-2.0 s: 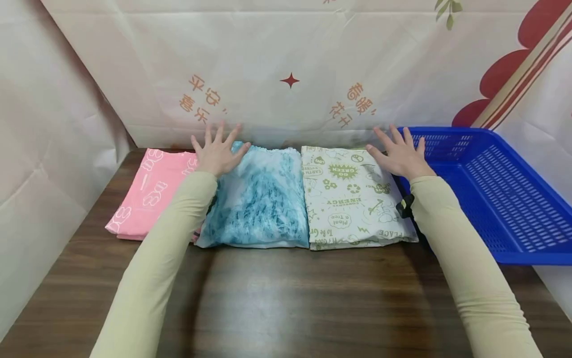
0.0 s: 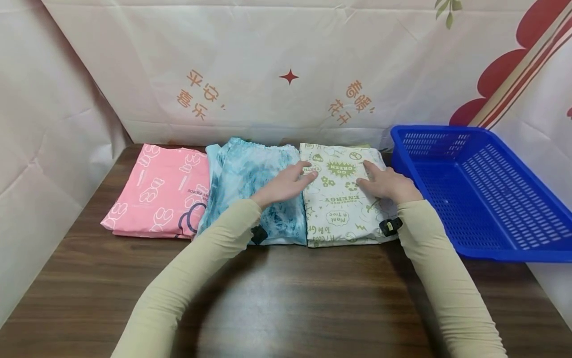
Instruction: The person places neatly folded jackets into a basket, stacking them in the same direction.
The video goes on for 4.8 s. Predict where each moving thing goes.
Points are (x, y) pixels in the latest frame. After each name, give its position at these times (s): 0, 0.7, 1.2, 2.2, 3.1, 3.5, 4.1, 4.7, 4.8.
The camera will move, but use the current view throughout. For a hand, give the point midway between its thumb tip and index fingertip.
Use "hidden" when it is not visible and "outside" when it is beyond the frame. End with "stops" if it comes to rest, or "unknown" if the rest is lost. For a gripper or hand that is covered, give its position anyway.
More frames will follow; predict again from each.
folded white jacket with green print: (347, 194) (347, 194) (341, 194) (340, 195) (346, 190) (352, 185) (366, 181) (370, 167) (370, 165)
left hand: (323, 168) (324, 192) (321, 191) (330, 193) (341, 180) (341, 177) (338, 179) (334, 172) (342, 179)
right hand: (371, 170) (375, 174) (370, 176) (370, 178) (377, 173) (391, 161) (392, 150) (407, 132) (410, 131)

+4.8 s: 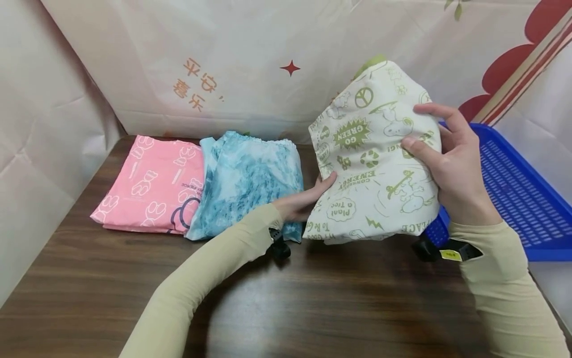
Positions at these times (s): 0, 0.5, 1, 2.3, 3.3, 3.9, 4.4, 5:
folded white jacket with green print: (376, 159) (384, 153) (377, 163) (378, 181) (417, 167) (449, 155) (486, 148) (483, 168)
left hand: (345, 174) (342, 167) (330, 157) (350, 173) (385, 160) (425, 158) (456, 154) (453, 165)
right hand: (420, 123) (436, 120) (422, 137) (420, 159) (460, 155) (486, 141) (531, 134) (511, 152)

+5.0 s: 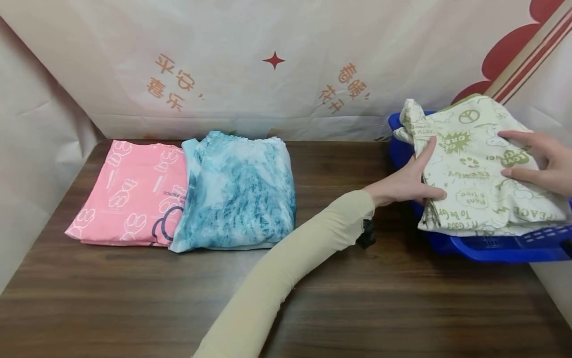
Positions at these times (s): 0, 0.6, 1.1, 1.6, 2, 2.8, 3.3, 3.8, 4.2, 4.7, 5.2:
folded white jacket with green print: (483, 167) (503, 160) (473, 186) stops
folded blue tie-dye jacket: (237, 192) (237, 192) (237, 192) (237, 192) (237, 192) (237, 192) (237, 192) (240, 192) (251, 196) (264, 200) (272, 204)
left hand: (451, 163) (478, 159) (398, 174) (350, 174) (336, 179) (304, 192) (259, 185) (228, 181) (232, 185) (236, 192) (241, 195)
right hand: (512, 145) (529, 149) (506, 172) (440, 166) (418, 163) (374, 182) (355, 204) (352, 210) (352, 215) (343, 217) (330, 198)

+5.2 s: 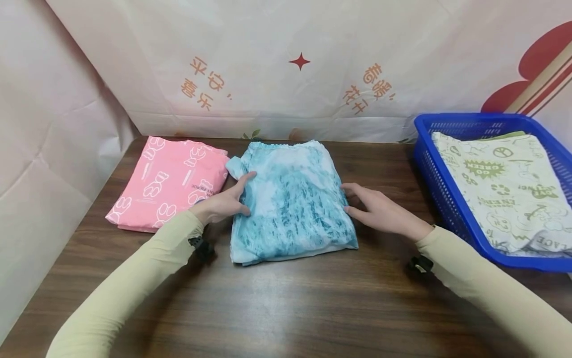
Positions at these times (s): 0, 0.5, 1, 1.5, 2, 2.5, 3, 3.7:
folded blue tie-dye jacket: (293, 201) (301, 210) (305, 204) (309, 199) (312, 194) (322, 193) (351, 189) (392, 181)
left hand: (263, 192) (273, 199) (277, 190) (279, 184) (282, 178) (289, 173) (312, 169) (348, 161)
right hand: (351, 197) (346, 190) (350, 186) (359, 180) (365, 176) (376, 174) (408, 169) (451, 162)

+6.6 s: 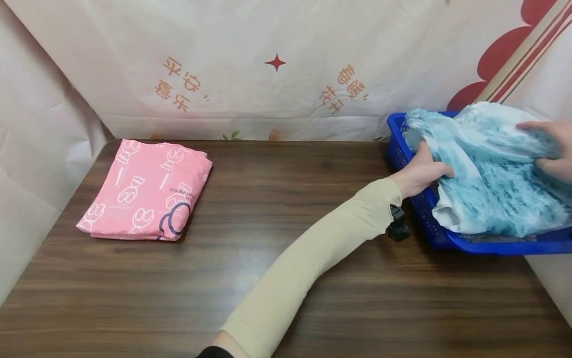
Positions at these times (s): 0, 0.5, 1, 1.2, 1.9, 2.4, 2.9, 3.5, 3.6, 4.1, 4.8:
folded blue tie-dye jacket: (499, 171) (490, 177) (464, 179) stops
left hand: (447, 155) (456, 167) (442, 192) (413, 204) (362, 203) (336, 204) (317, 213) (280, 215) (276, 214) (255, 203) (208, 181)

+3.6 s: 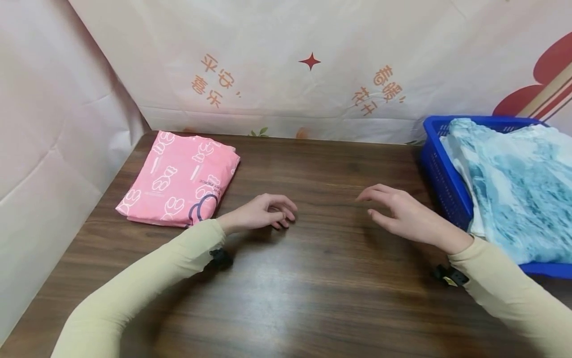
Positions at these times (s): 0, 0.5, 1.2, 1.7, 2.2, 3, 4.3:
folded pink cartoon-print jacket: (179, 178) (179, 178) (179, 178) (179, 178) (181, 180) (192, 183) (205, 187)
left hand: (300, 213) (281, 201) (236, 176) (196, 168) (177, 169) (174, 178) (190, 183)
right hand: (371, 207) (354, 211) (334, 205) (310, 201) (299, 199) (305, 201) (249, 177)

